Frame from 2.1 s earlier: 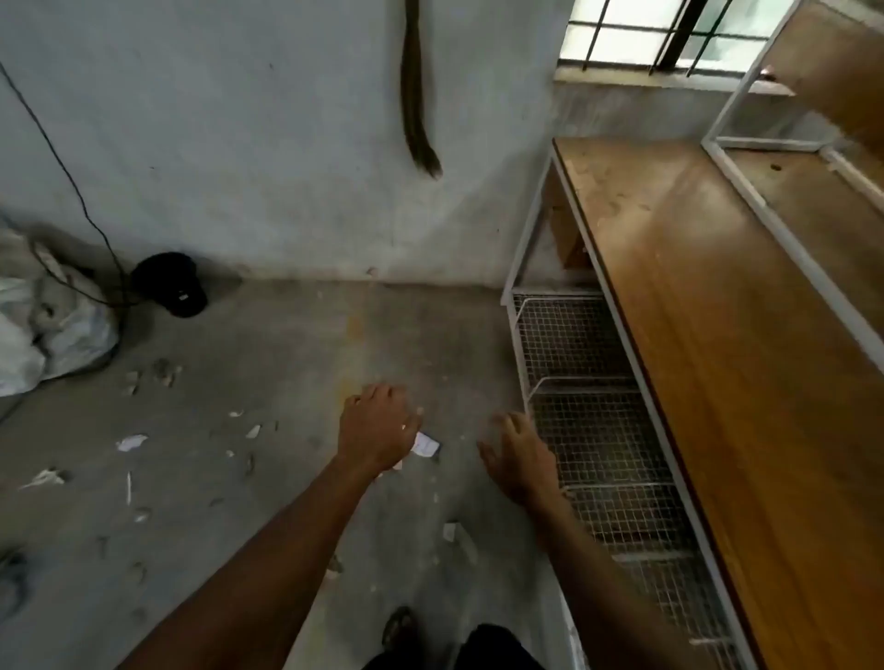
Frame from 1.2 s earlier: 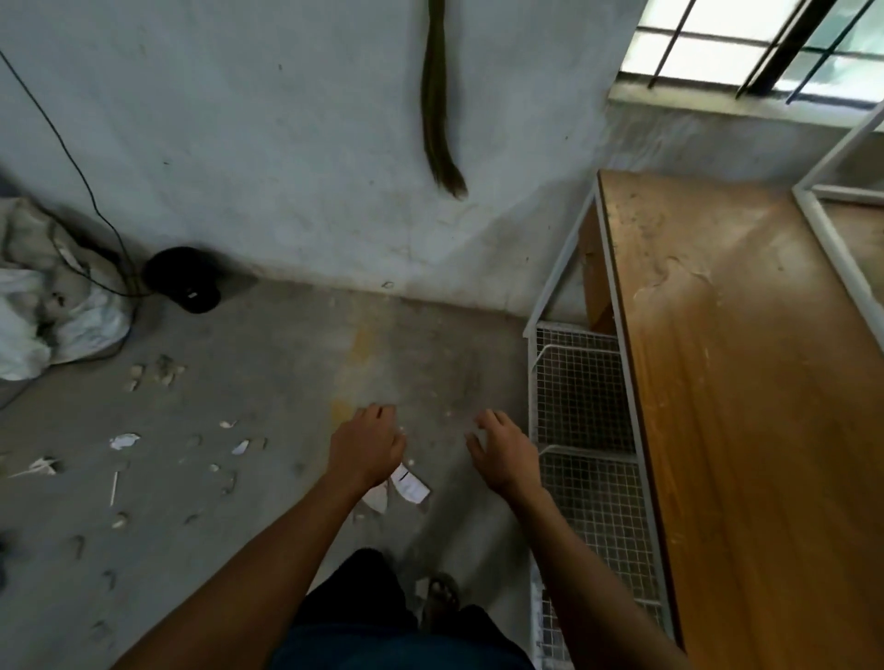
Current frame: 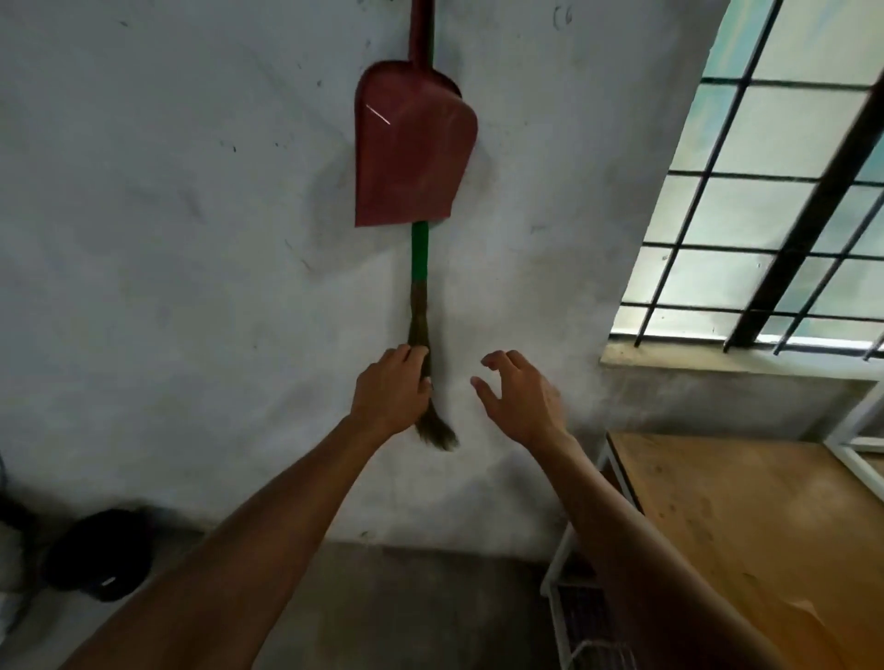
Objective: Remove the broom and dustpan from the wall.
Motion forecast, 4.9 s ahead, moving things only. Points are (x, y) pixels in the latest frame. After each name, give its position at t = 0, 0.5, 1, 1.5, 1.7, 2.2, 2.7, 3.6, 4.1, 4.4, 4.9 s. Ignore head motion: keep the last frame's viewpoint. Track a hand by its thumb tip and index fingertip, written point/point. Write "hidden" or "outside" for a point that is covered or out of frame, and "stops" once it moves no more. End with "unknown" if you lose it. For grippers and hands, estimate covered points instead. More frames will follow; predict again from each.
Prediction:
grass broom with green handle: (420, 273) (420, 273) (420, 273) (420, 273) (420, 273) (420, 273) (420, 273) (420, 273) (420, 273) (418, 266) (448, 244)
red plastic dustpan: (412, 144) (412, 144) (412, 154) (427, 93) (443, 60) outside outside (568, 8) (575, 77) (578, 91) (591, 89)
left hand: (430, 373)/(422, 349) (429, 173)/(428, 144) (380, 67)/(382, 92) outside/(398, 3) outside outside (430, 1)/outside (433, 226)/(460, 193) (421, 283)/(446, 256) (400, 277)/(421, 262) (427, 259)/(437, 244)
right hand: (472, 375)/(484, 359) (467, 199)/(475, 177) (427, 140)/(457, 101) (451, 68)/(489, 49) (498, 17)/(491, 40) outside/(510, 63) outside/(500, 16) (523, 88)/(515, 116) (541, 142)/(524, 166) (543, 155)/(528, 178) (551, 145)/(534, 167)

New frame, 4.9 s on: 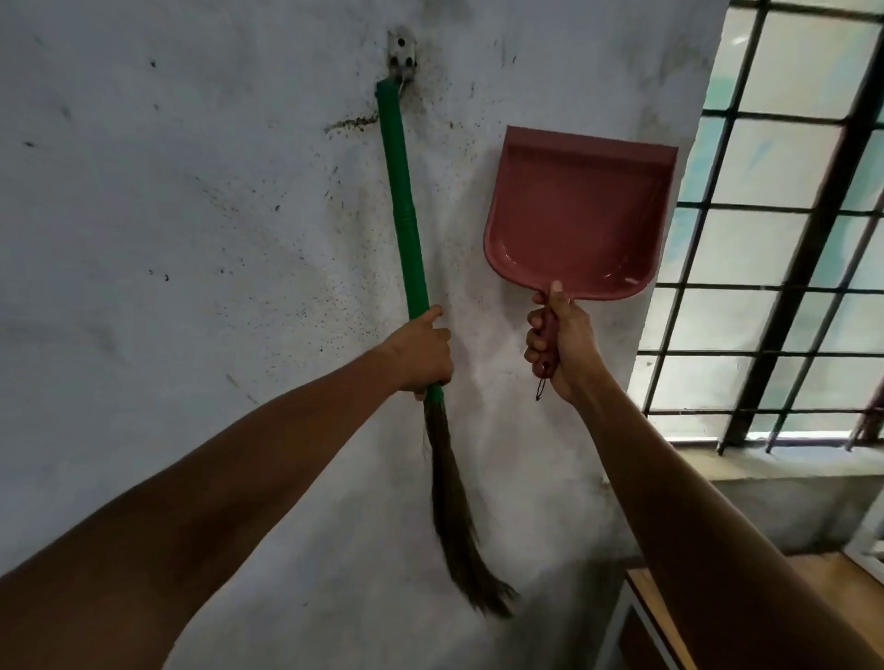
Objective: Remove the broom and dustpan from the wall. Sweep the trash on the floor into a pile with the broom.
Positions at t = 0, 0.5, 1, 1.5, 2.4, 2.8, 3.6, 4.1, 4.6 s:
grass broom with green handle: (430, 373) (444, 353) (391, 532) outside outside outside outside outside outside
red plastic dustpan: (579, 217) (611, 243) (577, 443) (487, 563) (262, 644) (178, 630) outside outside outside
left hand: (410, 399)/(420, 380) (453, 383)/(441, 355) (428, 541)/(431, 507) outside/(383, 654) outside outside outside outside outside
right hand: (556, 279)/(534, 300) (590, 308)/(568, 332) (569, 508)/(554, 538) (510, 626)/(496, 669) outside (220, 653)/outside outside outside outside

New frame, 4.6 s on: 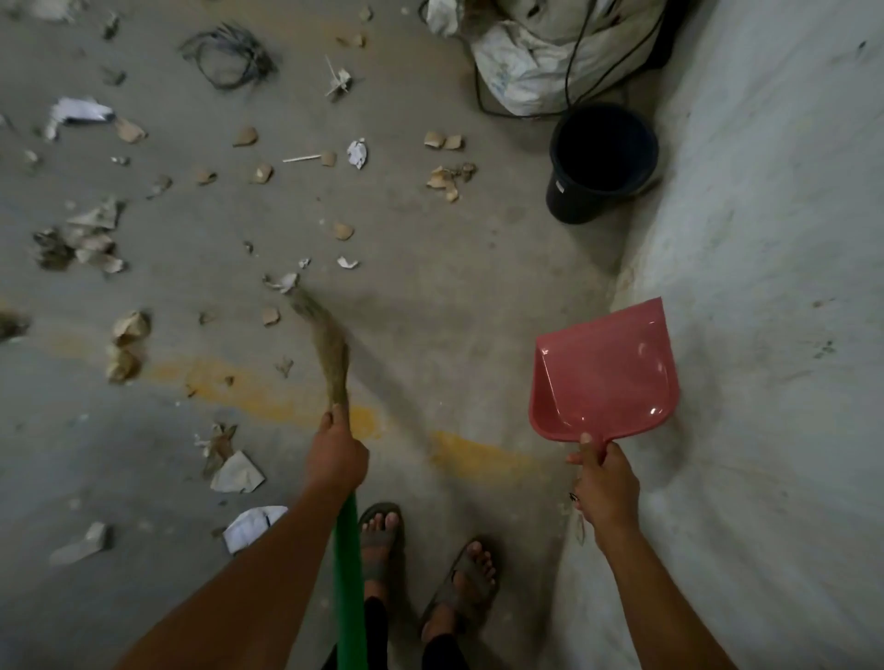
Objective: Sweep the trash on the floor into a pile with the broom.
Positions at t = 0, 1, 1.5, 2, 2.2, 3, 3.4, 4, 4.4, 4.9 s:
grass broom with green handle: (340, 449) (429, 394) (451, 371) (529, 334) (467, 289) (455, 186) (455, 175) (330, 157) (391, 93) (275, 110)
red plastic dustpan: (605, 377) (649, 383) (641, 329) (657, 282) (616, 269) (576, 131) (564, 128) (488, 76) (469, 32) (402, 25)
small crumpled white paper: (358, 153) (358, 153) (358, 153) (358, 153) (358, 153) (358, 153) (358, 153) (170, 203) (143, 258) (143, 258)
left hand: (351, 443)/(336, 406) (435, 402)/(425, 381) (461, 403)/(443, 355) (532, 347)/(526, 325) (473, 300)/(462, 289) (461, 203)/(450, 181) (459, 182)/(450, 180) (346, 166)/(333, 168) (399, 102)/(383, 94) (284, 109)/(281, 123)
right hand: (589, 434)/(577, 453) (624, 436)/(609, 452) (624, 387)/(606, 403) (636, 338)/(619, 351) (599, 317)/(585, 338) (566, 183)/(551, 212) (563, 173)/(550, 195) (497, 115)/(493, 144) (476, 73)/(474, 108) (413, 60)/(410, 86)

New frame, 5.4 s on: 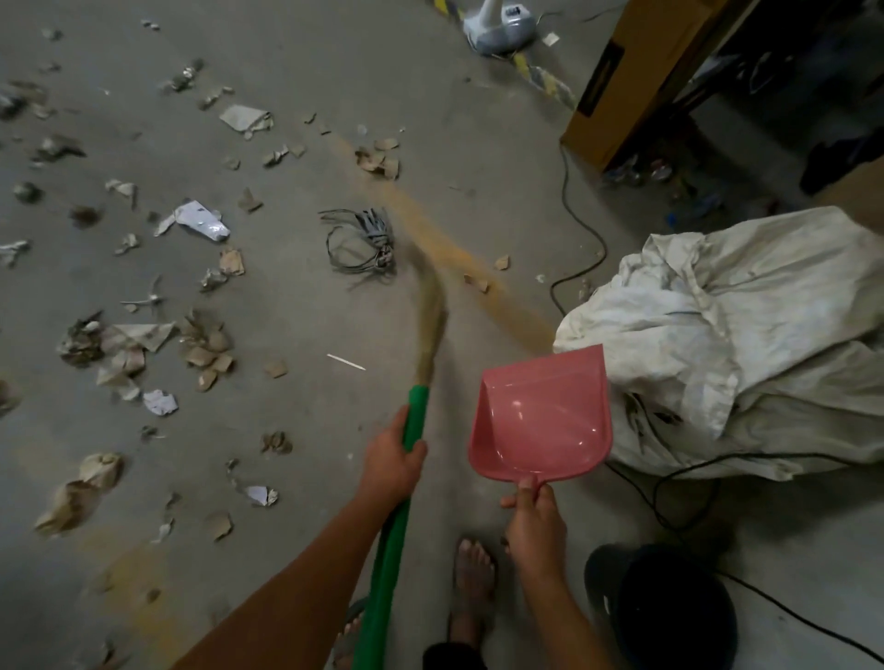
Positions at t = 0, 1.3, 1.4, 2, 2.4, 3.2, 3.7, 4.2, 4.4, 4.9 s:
grass broom with green handle: (416, 407) (404, 346) (425, 331) (322, 346) (361, 401) (232, 512) (308, 654) (189, 566) (209, 524) (348, 378)
red plastic dustpan: (541, 417) (524, 328) (521, 329) (490, 349) (471, 377) (429, 447) (436, 465) (426, 461) (420, 442) (433, 363)
tangled grey cord bundle: (360, 242) (360, 242) (360, 242) (252, 250) (110, 273) stops
thin white stick: (345, 362) (345, 362) (345, 362) (345, 362) (345, 362) (208, 391) (167, 380) stops
left hand: (423, 444)/(406, 409) (426, 370)/(399, 353) (443, 357)/(418, 338) (342, 355)/(332, 357) (378, 431)/(358, 414) (246, 547)/(221, 523) outside/(306, 644) (194, 597)/(187, 577) (220, 561)/(200, 532) (363, 436)/(330, 404)
right hand: (532, 476)/(512, 499) (528, 380)/(519, 398) (526, 379)/(518, 397) (492, 395)/(487, 419) (474, 426)/(468, 448) (437, 503)/(431, 526) (438, 525)/(435, 547) (432, 521)/(430, 548) (427, 504)/(424, 535) (437, 416)/(429, 445)

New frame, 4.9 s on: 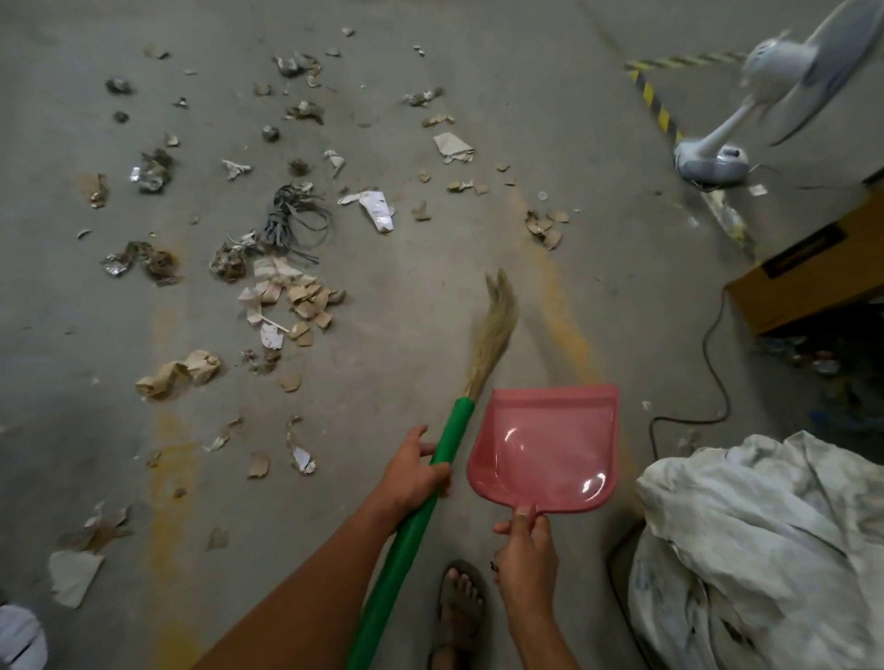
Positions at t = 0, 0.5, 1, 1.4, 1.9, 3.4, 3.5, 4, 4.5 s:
grass broom with green handle: (457, 417) (555, 379) (624, 316) (563, 249) (461, 242) (503, 218) (530, 203) (528, 188) (414, 205)
red plastic dustpan: (547, 450) (654, 404) (709, 359) (662, 308) (631, 268) (628, 279) (630, 277) (605, 269) (570, 264)
long white printed paper scrap: (374, 209) (374, 209) (374, 209) (374, 209) (350, 207) (313, 233) stops
flat off-white paper scrap: (452, 145) (452, 145) (452, 145) (452, 145) (452, 145) (452, 145) (452, 145) (452, 145) (391, 102)
left hand: (447, 478)/(428, 430) (531, 459)/(525, 423) (611, 350)/(601, 331) (566, 286)/(548, 272) (493, 274)/(469, 274) (533, 268)/(515, 257) (552, 257)/(534, 244) (531, 215)/(519, 211) (434, 229)/(427, 232)
right hand: (529, 503)/(505, 525) (636, 452)/(615, 462) (690, 396)/(664, 410) (648, 341)/(630, 356) (624, 302)/(610, 315) (619, 314)/(609, 327) (620, 307)/(608, 328) (603, 302)/(593, 316) (573, 295)/(562, 310)

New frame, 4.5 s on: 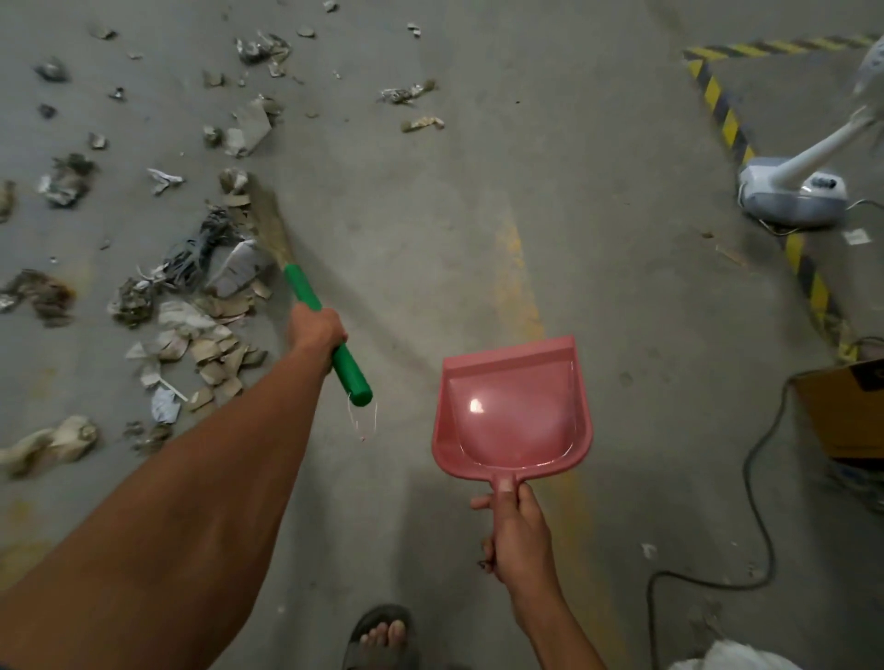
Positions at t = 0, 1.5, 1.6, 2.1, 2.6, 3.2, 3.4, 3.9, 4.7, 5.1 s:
grass broom with green handle: (298, 280) (1, 648) outside outside outside outside outside outside outside outside
red plastic dustpan: (512, 412) (228, 606) (167, 668) outside outside outside outside outside outside outside
left hand: (326, 318)/(321, 317) outside outside outside (193, 616)/(177, 624) outside outside outside outside outside
right hand: (506, 474)/(486, 495) outside outside outside outside outside outside outside outside outside

